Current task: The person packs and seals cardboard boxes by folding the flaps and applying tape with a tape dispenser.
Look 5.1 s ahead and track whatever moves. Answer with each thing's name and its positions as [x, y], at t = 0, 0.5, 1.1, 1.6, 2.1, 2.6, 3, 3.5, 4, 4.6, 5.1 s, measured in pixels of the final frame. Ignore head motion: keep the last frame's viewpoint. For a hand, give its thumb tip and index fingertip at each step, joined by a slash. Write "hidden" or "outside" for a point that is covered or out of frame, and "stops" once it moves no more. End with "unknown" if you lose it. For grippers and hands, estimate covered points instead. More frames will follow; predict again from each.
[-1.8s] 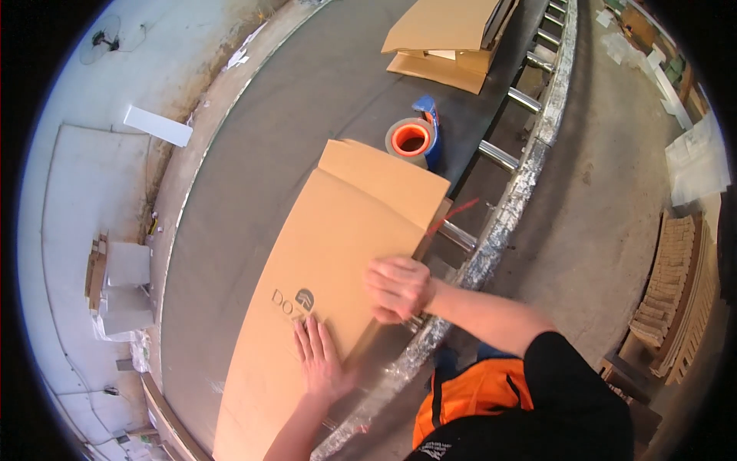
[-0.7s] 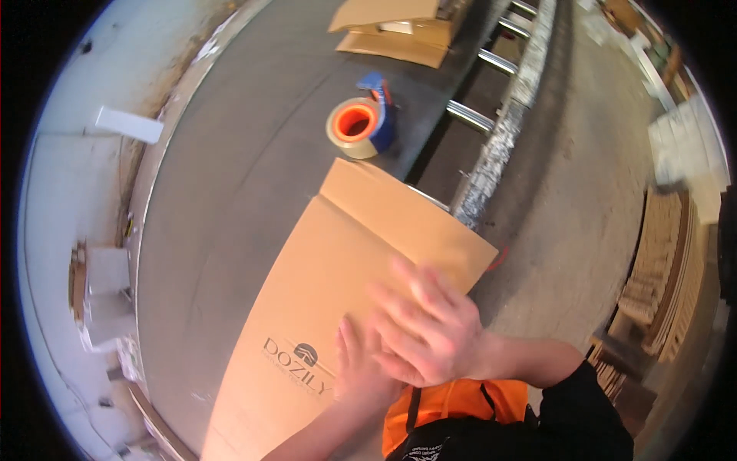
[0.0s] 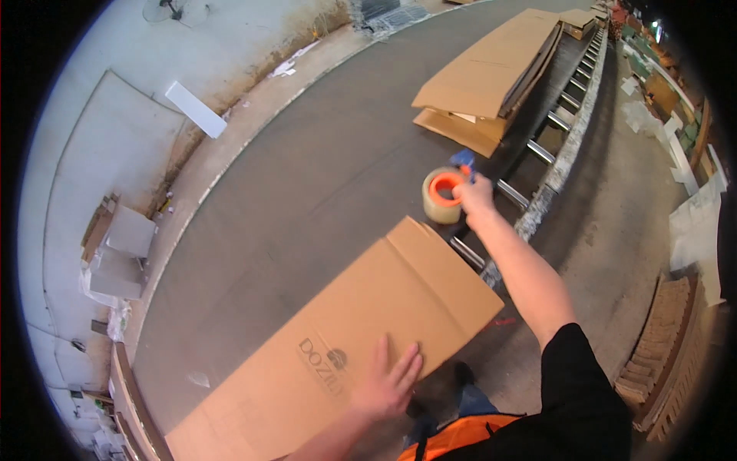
long brown DOZILY cardboard box: [322, 352] [292, 388] [303, 386] [305, 384] [300, 389] [270, 402] [265, 409] [274, 404] [261, 414] [211, 447] [211, 447]
blue and orange tape dispenser: [448, 190] [415, 339] [451, 387] [463, 371] [441, 403] [349, 433] [352, 444] [359, 430] [396, 459] [230, 437] [227, 438]
left hand: [411, 392]/[421, 358] [396, 389]/[402, 361] [387, 391]/[395, 368] [396, 392]/[393, 361] [395, 392]/[368, 349] [322, 437]/[319, 419] [315, 439]/[312, 427] [348, 425]/[322, 395] [321, 442]/[291, 416] outside outside
right hand: [455, 192]/[457, 177] [419, 356]/[403, 321] [461, 413]/[453, 387] [435, 392]/[437, 381] [446, 428]/[444, 404] [357, 449]/[341, 428] [351, 459]/[353, 441] [362, 460]/[362, 445] outside/[410, 447] [226, 444]/[220, 425] outside

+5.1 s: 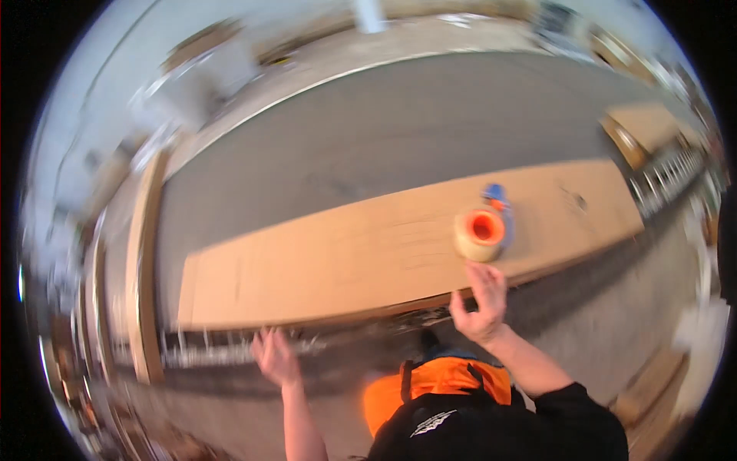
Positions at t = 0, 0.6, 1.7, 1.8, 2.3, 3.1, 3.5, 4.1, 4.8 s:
long brown DOZILY cardboard box: [397, 248] [399, 244] [342, 265] [336, 264] [294, 276] [232, 297] [287, 309] [364, 297] [463, 262]
left hand: [278, 335]/[271, 331] [248, 329]/[230, 327] [248, 334]/[224, 322] [256, 331]/[228, 324] [257, 318]/[234, 316] [233, 326]/[227, 318] [234, 370]/[231, 361] [220, 367]/[222, 368] [351, 355]/[359, 322]
right hand: [463, 293]/[473, 268] [489, 277]/[516, 262] [498, 274]/[522, 262] [497, 277]/[521, 264] [419, 325]/[416, 306] [264, 317]/[247, 286] [249, 310]/[259, 288] [382, 352]/[375, 342] [462, 323]/[462, 310]

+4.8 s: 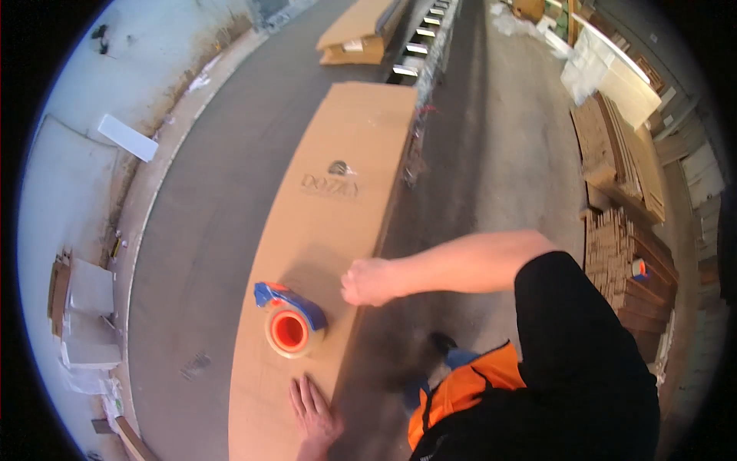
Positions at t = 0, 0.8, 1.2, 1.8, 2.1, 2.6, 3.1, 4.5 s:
long brown DOZILY cardboard box: [317, 265] [312, 249] [306, 266] [287, 354] [287, 373] [290, 378] [289, 366] [276, 429]
blue and orange tape dispenser: [291, 323] [291, 323] [291, 323] [278, 340] [262, 390] [314, 390] [375, 379] outside
left hand: [338, 404]/[311, 380] [334, 389]/[319, 365] [339, 394]/[325, 368] [338, 395]/[326, 370] [342, 392]/[298, 373] [340, 389]/[298, 372] [341, 397]/[302, 375] outside
right hand: [375, 300]/[362, 293] [358, 287]/[368, 254] [352, 187]/[352, 153] [294, 327]/[285, 294] [285, 359]/[257, 333] [311, 369]/[306, 355] [406, 388]/[385, 367] outside/[291, 447]

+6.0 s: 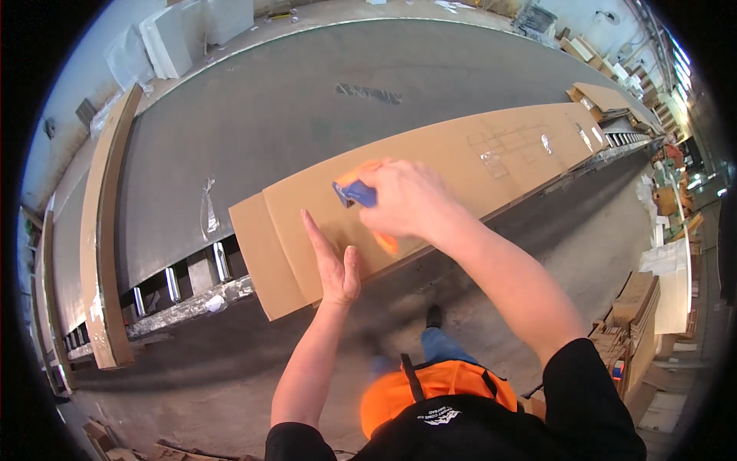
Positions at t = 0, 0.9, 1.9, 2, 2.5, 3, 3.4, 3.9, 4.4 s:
long brown DOZILY cardboard box: [415, 184] [436, 181] [436, 181] [436, 181] [436, 181] [400, 197] [403, 198] [449, 177] [491, 158]
blue and orange tape dispenser: [366, 202] [434, 305] [529, 222] [523, 217] [498, 220] [493, 226] [477, 229] [504, 207] [549, 176]
left hand: [354, 247]/[305, 217] [379, 269]/[365, 225] [303, 313]/[309, 318] [267, 317]/[270, 319] [271, 305]/[266, 308] [249, 323]/[231, 322] [279, 287]/[239, 301] [416, 261]/[387, 211] [512, 205]/[502, 161]
right hand: [372, 208]/[360, 182] [445, 328]/[436, 298] [547, 240]/[533, 236] [548, 227]/[531, 223] [526, 231]/[500, 225] [523, 236]/[495, 232] [509, 241]/[483, 236] [524, 229]/[510, 215] [554, 199]/[545, 188]

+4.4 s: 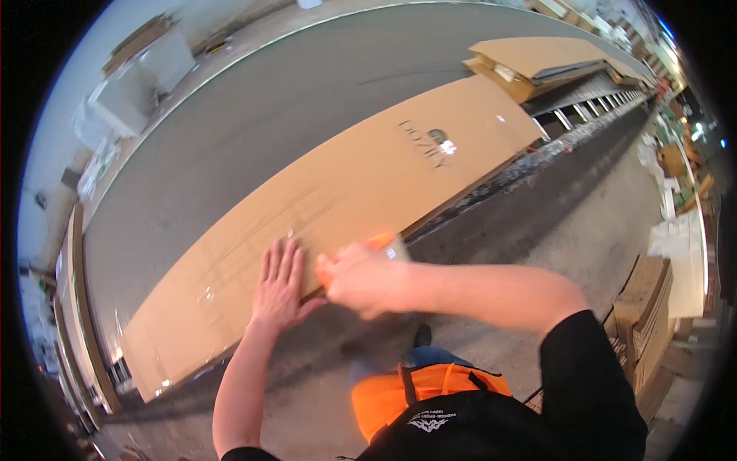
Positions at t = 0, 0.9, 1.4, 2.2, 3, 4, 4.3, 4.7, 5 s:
long brown DOZILY cardboard box: [322, 225] [363, 194] [362, 194] [299, 235] [221, 292] [262, 186] [278, 177] [277, 200] [264, 299]
blue and orange tape dispenser: [363, 260] [456, 213] [519, 169] [540, 162] [400, 184] [302, 184] [230, 299] stops
left hand: [324, 301]/[299, 250] [436, 225]/[414, 179] [486, 184]/[463, 144] [481, 177]/[461, 142] [165, 355]/[158, 382] [153, 228]/[153, 224] [265, 297]/[238, 276] [349, 327]/[333, 300] [378, 397]/[336, 358]
right hand: [364, 301]/[349, 286] [486, 220]/[465, 207] [536, 183]/[524, 172] [559, 166]/[521, 124] [449, 162]/[432, 146] [304, 180]/[305, 169] [295, 177]/[315, 163] [401, 171]/[423, 165] [390, 310]/[410, 289]

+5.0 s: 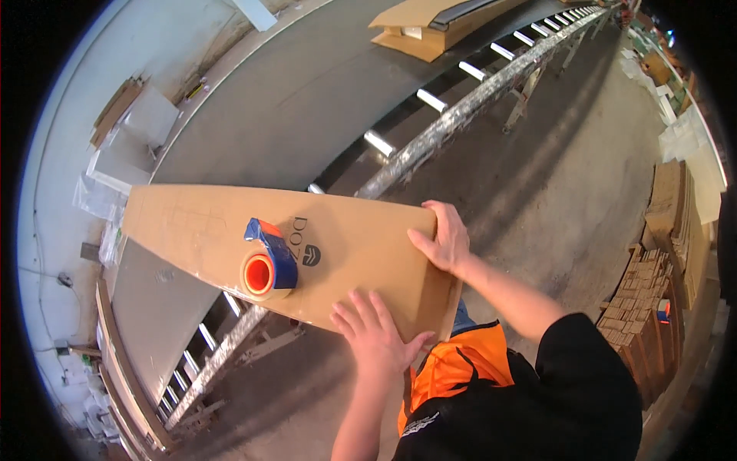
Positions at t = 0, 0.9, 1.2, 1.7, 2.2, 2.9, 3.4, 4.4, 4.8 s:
long brown DOZILY cardboard box: [288, 248] [246, 258] [218, 249] [198, 265] [219, 283] [229, 290] [229, 293] [227, 281] [230, 294]
blue and orange tape dispenser: [268, 264] [268, 264] [268, 264] [273, 258] [373, 281] [408, 354] [405, 345] [399, 351] [366, 362]
left hand: [426, 333]/[371, 294] [404, 312]/[358, 282] [401, 297]/[361, 267] [392, 297]/[351, 264] [381, 310]/[328, 287] [360, 368]/[307, 357] [355, 367]/[296, 354] [347, 310]/[297, 278] [355, 285]/[348, 288]
right hand: [414, 233]/[429, 210] [427, 241]/[400, 242] [343, 212]/[353, 188] [270, 248]/[261, 244] [369, 288]/[357, 274] [407, 355]/[400, 345] [388, 370]/[385, 359] [411, 353]/[382, 334] [374, 363]/[358, 337]

